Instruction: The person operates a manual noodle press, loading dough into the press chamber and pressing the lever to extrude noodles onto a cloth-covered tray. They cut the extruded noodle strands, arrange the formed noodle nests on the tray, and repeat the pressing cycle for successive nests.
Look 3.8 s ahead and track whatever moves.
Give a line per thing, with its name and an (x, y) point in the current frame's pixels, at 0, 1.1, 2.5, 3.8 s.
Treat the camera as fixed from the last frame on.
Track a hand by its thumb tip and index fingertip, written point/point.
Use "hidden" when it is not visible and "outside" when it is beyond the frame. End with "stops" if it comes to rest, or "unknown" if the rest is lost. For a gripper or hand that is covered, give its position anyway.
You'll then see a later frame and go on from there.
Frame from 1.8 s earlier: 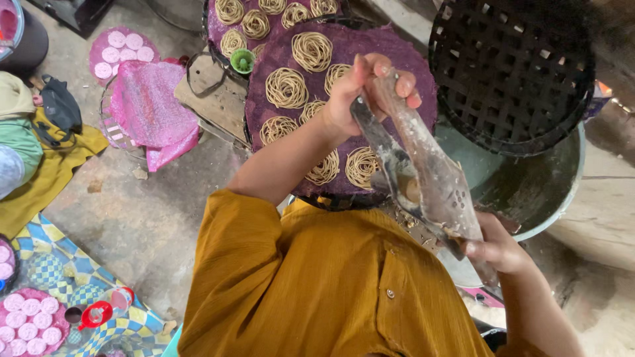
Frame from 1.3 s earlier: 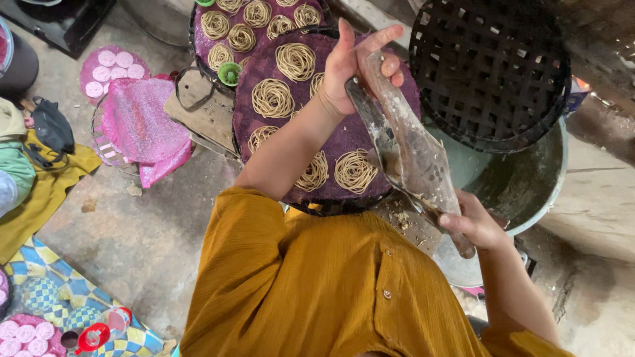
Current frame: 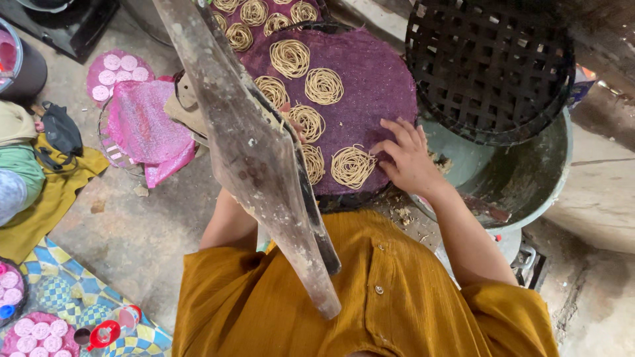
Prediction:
wooden noodle press plunger with white piston: (248, 149) (266, 153) (426, 103) (415, 101)
noodle press chamber with dark handles: (298, 174) (310, 167) (374, 108) (383, 107)
left hand: (291, 136)/(282, 87) (299, 136)/(293, 88) (376, 128)/(385, 75) outside
right hand: (382, 165)/(374, 151) (384, 153)/(377, 149) (454, 167)/(399, 151) (456, 149)/(446, 153)

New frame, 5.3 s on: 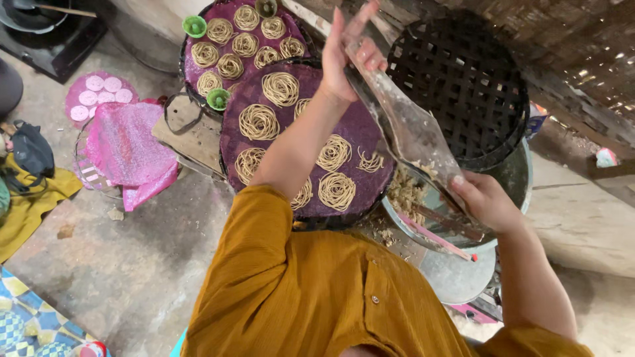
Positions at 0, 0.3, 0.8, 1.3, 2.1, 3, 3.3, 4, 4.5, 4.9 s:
wooden noodle press plunger with white piston: (417, 137) (414, 144) (401, 157) (420, 117) (211, 167) (409, 143) (394, 139) (411, 145) (409, 168) (397, 157)
noodle press chamber with dark handles: (394, 147) (389, 150) (378, 161) (395, 123) (255, 179) (385, 153) (375, 148) (386, 152) (386, 170) (377, 160)
round purple cloth with noodle nests: (308, 141) (308, 141) (308, 141) (308, 141) (322, 134) (321, 142) stops
left hand: (332, 9)/(377, 1) (331, 22)/(373, 15) (329, 41)/(370, 37) (383, 121)/(406, 99) (264, 148)/(263, 128) (344, 7)/(404, 1) (328, 29)/(372, 18) (330, 26)/(379, 16) (339, 49)/(385, 53) (386, 140)/(390, 149)
right hand: (454, 181)/(443, 189) (452, 191)/(443, 189) (435, 200)/(429, 204) (446, 176)/(427, 175) (380, 179)/(378, 174) (452, 188)/(425, 215) (431, 176)/(420, 194) (453, 190)/(447, 184) (444, 211)/(438, 207) (434, 210)/(425, 206)

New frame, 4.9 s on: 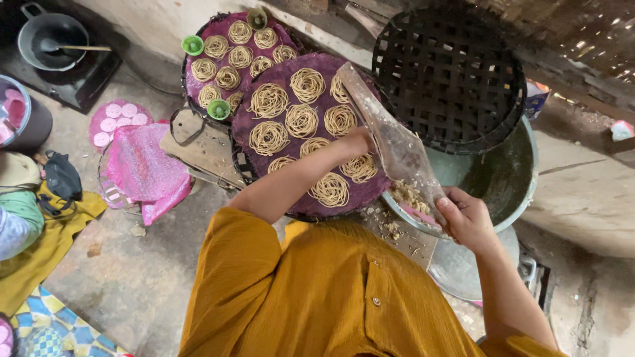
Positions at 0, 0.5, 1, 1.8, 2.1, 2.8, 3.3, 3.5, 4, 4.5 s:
wooden noodle press plunger with white piston: (399, 149) (420, 133) (417, 112) (501, 207) (488, 199) (444, 172) (438, 167) (445, 171) (444, 169) (437, 170)
noodle press chamber with dark handles: (379, 154) (398, 139) (396, 124) (426, 179) (406, 164) (326, 136) (320, 138) (332, 140) (329, 139) (325, 141)
left hand: (386, 133)/(391, 142) (381, 140)/(368, 152) (404, 132)/(402, 112) (405, 180)/(406, 167) (404, 180)/(411, 156) (365, 152)/(369, 131) (376, 154)/(371, 134) (383, 160)/(378, 137) (384, 158)/(378, 137) (379, 156)/(372, 139)
right hand: (441, 198)/(432, 196) (449, 189)/(440, 189) (446, 168)/(432, 173) (539, 195)/(566, 182) unknown

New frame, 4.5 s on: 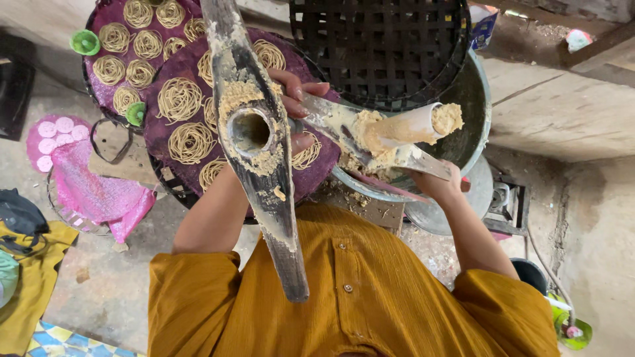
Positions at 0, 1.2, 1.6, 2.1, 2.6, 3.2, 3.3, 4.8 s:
wooden noodle press plunger with white piston: (377, 136) (327, 169) (360, 148) (360, 135) (370, 131) (359, 128) (364, 126) (386, 126)
noodle press chamber with dark handles: (249, 132) (289, 123) (340, 96) (362, 79) (348, 78) (354, 67) (353, 69) (361, 73)
wooden-handled dough spatula: hidden (444, 147) (436, 119) (455, 117) (446, 96) (460, 77) (459, 90) (410, 109)
scoop of beige dough: hidden (410, 122) (385, 99) (364, 92) (351, 90) (353, 70) (352, 67) (366, 70)
left hand: (314, 134)/(300, 118) (307, 151)/(305, 117) (343, 117)/(345, 86) (353, 90)/(350, 72) (347, 99)/(341, 79) (346, 81)/(337, 70) (344, 82)/(336, 73) (361, 85)/(353, 66)
right hand: (402, 165)/(410, 159) (465, 169)/(455, 157) (467, 127)/(452, 108) (425, 108)/(406, 84) (492, 85)/(503, 80) (506, 71)/(520, 48) (514, 91)/(520, 61) (432, 127)/(435, 113)

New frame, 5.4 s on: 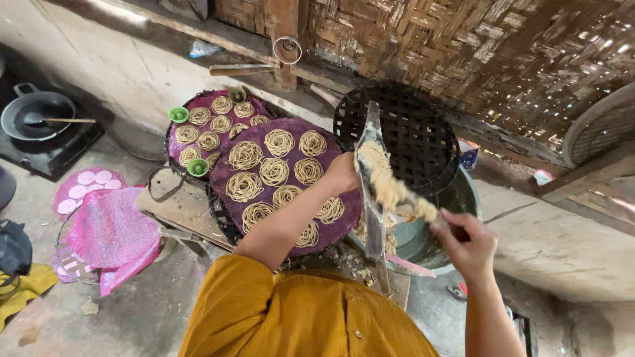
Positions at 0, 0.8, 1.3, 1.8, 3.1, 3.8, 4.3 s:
wooden noodle press plunger with white piston: (390, 218) (389, 226) (380, 227) (361, 207) (357, 180) (421, 167) (405, 181)
noodle press chamber with dark handles: (371, 167) (377, 170) (366, 162) (300, 126) (253, 115) (350, 166) (377, 191)
wooden-handled dough spatula: (422, 208) (428, 183) (420, 192) (409, 209) hidden hidden hidden
scoop of beige dough: (380, 174) (379, 170) (366, 161) (299, 125) (251, 115) hidden hidden
left hand: (373, 173)/(367, 162) (382, 179)/(381, 167) (373, 182)/(387, 165) (319, 151)/(326, 141) (294, 139)/(293, 121) (354, 184)/(363, 161) (371, 205)/(369, 190)
right hand: (435, 220)/(446, 210) (440, 203)/(447, 195) (427, 195)/(433, 187) (411, 213)/(415, 204) (409, 211)/(370, 212) (408, 214)/(444, 161) (394, 238)/(428, 187)

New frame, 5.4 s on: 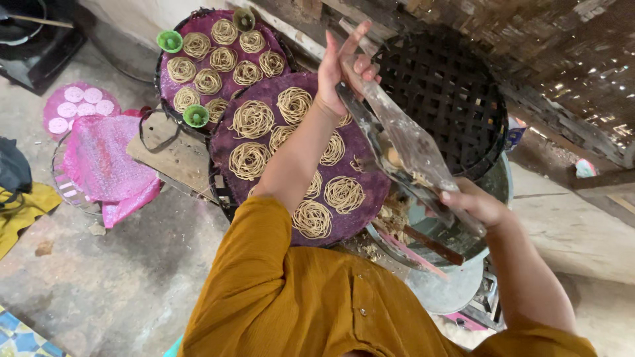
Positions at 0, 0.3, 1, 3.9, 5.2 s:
wooden noodle press plunger with white piston: (415, 149) (409, 143) (408, 162) hidden (441, 115)
noodle press chamber with dark handles: (387, 157) (384, 152) (382, 166) hidden (466, 114)
round pink-purple mesh cloth: (109, 161) (109, 161) (109, 161) (70, 152) (307, 149)
left hand: (323, 19)/(377, 4) (311, 8)/outside (328, 32)/(378, 23) (93, 129)/(102, 120) (220, 129)/(196, 94)
right hand: (444, 194)/(421, 192) (435, 201)/(422, 188) (426, 216)/(422, 196) (377, 151)/(416, 98) (375, 164)/(392, 130)

